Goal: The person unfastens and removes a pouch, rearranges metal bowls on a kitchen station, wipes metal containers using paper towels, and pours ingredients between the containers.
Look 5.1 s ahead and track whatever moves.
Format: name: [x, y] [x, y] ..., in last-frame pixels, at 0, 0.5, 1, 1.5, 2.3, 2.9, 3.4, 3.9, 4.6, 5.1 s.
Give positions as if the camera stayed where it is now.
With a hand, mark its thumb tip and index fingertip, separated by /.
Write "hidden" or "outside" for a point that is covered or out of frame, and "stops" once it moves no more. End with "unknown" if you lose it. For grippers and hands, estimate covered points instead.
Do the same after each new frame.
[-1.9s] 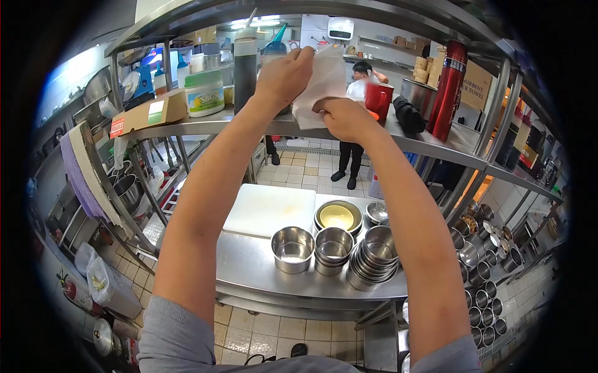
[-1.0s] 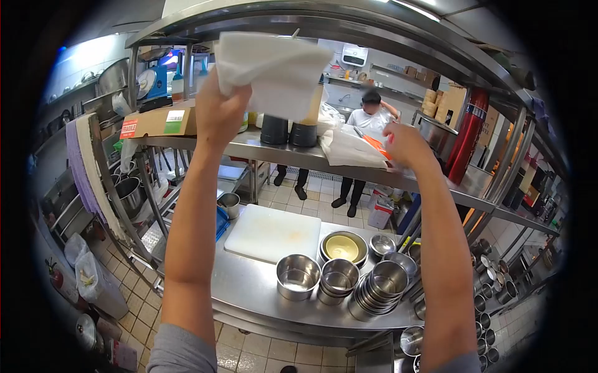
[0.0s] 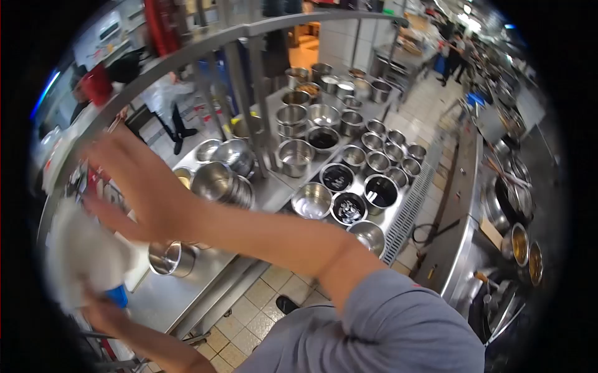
white paper towel: [86, 254] [434, 203] [444, 150] [414, 126] [427, 140] [437, 152] [413, 134] [434, 145] [438, 101] [437, 87]
round steel container: [396, 177] [396, 177] [426, 174] [412, 135] [430, 109] [408, 177] [394, 177] stops
round steel container: [417, 152] [417, 152] [417, 152] [417, 152] [417, 152] [417, 152] [417, 152] [425, 146] [443, 111] [441, 101]
left hand: [80, 269]/[73, 262] [429, 192]/[419, 184] [423, 183]/[419, 183] [420, 135]/[403, 136] [440, 107]/[424, 102] [416, 185]/[407, 175] [422, 169]/[415, 169] [430, 158]/[423, 158] [435, 109]/[433, 110] [441, 102]/[429, 100]
right hand: [98, 215]/[90, 163] [437, 194]/[438, 194] [448, 157]/[446, 148] [415, 127]/[412, 130] [429, 100]/[425, 106] [437, 149]/[436, 155] [416, 132]/[409, 134] [434, 140]/[431, 144] [445, 108]/[446, 109] [436, 82]/[432, 84]

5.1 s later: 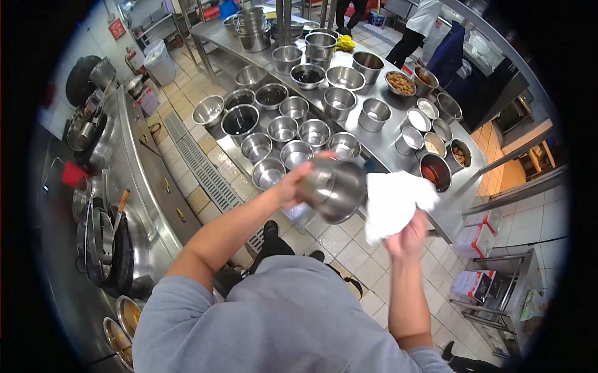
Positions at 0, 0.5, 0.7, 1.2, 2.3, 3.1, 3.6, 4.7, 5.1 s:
white paper towel: [396, 201] [320, 219] [295, 215] [337, 219] [400, 207] [405, 212] [372, 207] [360, 155] [409, 193]
round steel container: [334, 189] [301, 199] [305, 195] [300, 200] stops
round steel container: [325, 173] [325, 173] [325, 173] [330, 172] [358, 206] [317, 165] [367, 190] hidden [292, 150]
round steel container: [296, 155] [296, 155] [296, 155] [296, 155] [296, 155] [296, 155] [296, 155] [301, 132] [385, 190]
left hand: [310, 160]/[338, 157] [288, 180]/[304, 186] [291, 183]/[296, 180] [322, 168]/[326, 167] [352, 172]/[375, 195] [303, 129]/[334, 142] [284, 166]/[285, 156] [285, 144]/[276, 126] [371, 176]/[372, 177]
right hand: [412, 200]/[399, 182] [324, 219]/[317, 207] [306, 222]/[304, 219] [344, 228]/[339, 217] [398, 237]/[403, 228] [404, 211]/[401, 193] [373, 208]/[373, 206] [364, 165]/[361, 151] [388, 194]/[393, 186]

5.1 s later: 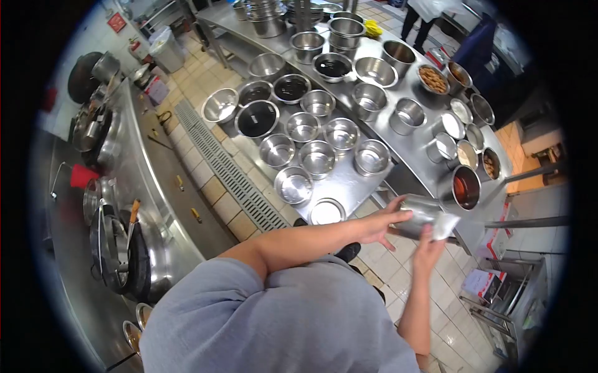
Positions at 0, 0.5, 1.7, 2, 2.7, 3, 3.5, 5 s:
white paper towel: [445, 225] hidden [371, 239] [373, 229] [442, 204] [459, 249] hidden [370, 173]
round steel container: [420, 216] [418, 255] [382, 199] [379, 210] [341, 182] stops
round steel container: [372, 157] [372, 157] [372, 157] [371, 157] [391, 206] [440, 244] [450, 274] hidden
round steel container: [342, 134] [342, 134] [342, 134] [342, 134] [342, 134] [342, 134] [342, 134] [386, 147]
left hand: [410, 206]/[407, 198] [443, 227]/[430, 257] [370, 213]/[384, 176] [360, 173]/[362, 163] [386, 205]/[388, 188] [450, 233]/[444, 222] [477, 264]/[459, 271] [375, 145]/[388, 135]
right hand: [424, 225]/[429, 214] [419, 268]/[417, 259] [394, 233]/[392, 224] [377, 229]/[382, 228] [438, 220]/[439, 200] [450, 254]/[455, 241] [445, 280]/[447, 270] [384, 182]/[383, 173]

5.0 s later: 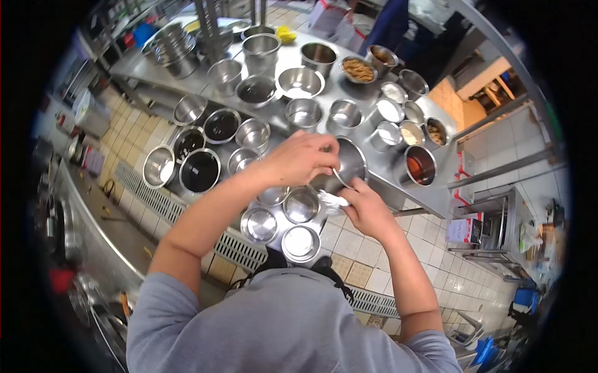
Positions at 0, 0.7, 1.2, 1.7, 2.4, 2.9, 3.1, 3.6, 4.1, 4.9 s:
white paper towel: [333, 200] [453, 314] [429, 306] [387, 290] [340, 194] [403, 241] [413, 298] hidden hidden [278, 146]
round steel container: [338, 166] [405, 279] [444, 303] [383, 236] [289, 160] stops
round steel container: [252, 134] [252, 134] [252, 134] [252, 134] [255, 128] [380, 246] [396, 279] [393, 342] [363, 293] [286, 135]
left hand: [330, 174]/[339, 160] [420, 266]/[411, 273] [463, 316]/[471, 296] [373, 233]/[382, 219] [243, 131]/[242, 125] [378, 227]/[380, 211] [395, 275]/[397, 259] [418, 325]/[394, 347] [325, 304]/[374, 275] [235, 142]/[236, 139]
right hand: [348, 205]/[345, 197] [456, 312]/[459, 307] [461, 294]/[451, 287] [401, 288]/[399, 277] [355, 185]/[353, 180] [394, 242]/[398, 243] [408, 298]/[414, 292] [385, 352]/[388, 342] [373, 290]/[368, 261] [280, 145]/[284, 138]

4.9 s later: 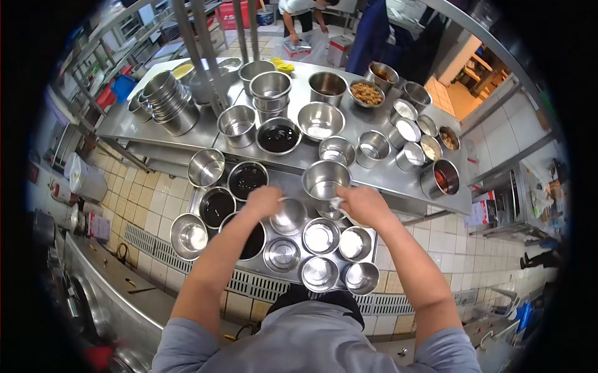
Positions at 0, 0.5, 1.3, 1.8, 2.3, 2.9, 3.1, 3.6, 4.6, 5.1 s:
white paper towel: [336, 202] [339, 220] [478, 324] [497, 324] [509, 333] [458, 313] [420, 296] [309, 233] [442, 296] [473, 319]
round steel container: [326, 181] [293, 206] stops
round steel container: [288, 215] [246, 197] [474, 312] [479, 322] [498, 322] [459, 315] [386, 278] [299, 214] hidden hidden
left hand: [277, 201]/[275, 196] [224, 194]/[222, 201] [481, 305]/[478, 303] [499, 308]/[489, 328] [482, 338]/[513, 327] [461, 343]/[488, 304] [375, 253]/[393, 270] [281, 198]/[301, 208] [334, 151]/[337, 145] [367, 188]/[359, 173]
right hand: [338, 201]/[339, 193] [339, 210]/[345, 198] [474, 321]/[477, 313] [481, 343]/[483, 337] [513, 334]/[514, 320] [457, 335]/[458, 324] [443, 310]/[428, 304] [326, 252]/[309, 237] [430, 312]/[430, 313] [471, 328]/[469, 327]

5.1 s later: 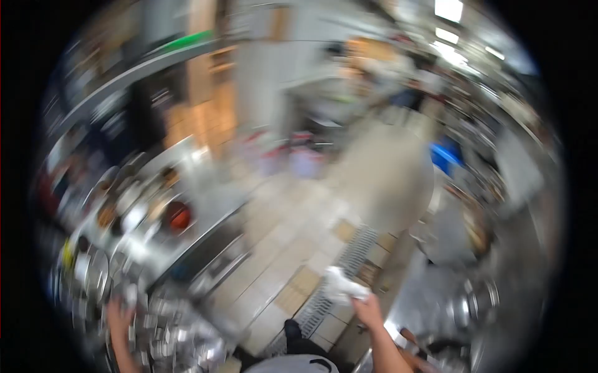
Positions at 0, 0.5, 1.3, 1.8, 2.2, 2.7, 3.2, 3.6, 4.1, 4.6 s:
white paper towel: [344, 285] [373, 270] [363, 203] [345, 191] [333, 183] [218, 265] [149, 261] [203, 193] [242, 211] [284, 228]
tall steel container: hidden [346, 297] [308, 238] [353, 189] [301, 215] [199, 264] [144, 260] [124, 274] stops
tall steel container: [130, 260] [130, 260] [130, 260] [130, 260] [130, 260] [130, 260] [120, 303] [261, 271] [340, 239] [280, 244]
left hand: [132, 303]/[123, 298] [352, 281]/[348, 285] [287, 220]/[312, 230] [360, 173]/[350, 160] [311, 233]/[286, 209] [162, 275]/[151, 272] [128, 304]/[119, 310] [224, 265]/[230, 267] [337, 221]/[330, 227] [264, 244]/[259, 246]
right hand: [352, 295]/[351, 295] [379, 280]/[376, 274] [354, 216]/[347, 207] [344, 200]/[331, 200] [335, 173]/[318, 178] [218, 256]/[211, 255] [150, 255]/[142, 252] [211, 187]/[199, 180] [341, 219]/[335, 229] [278, 234]/[279, 235]

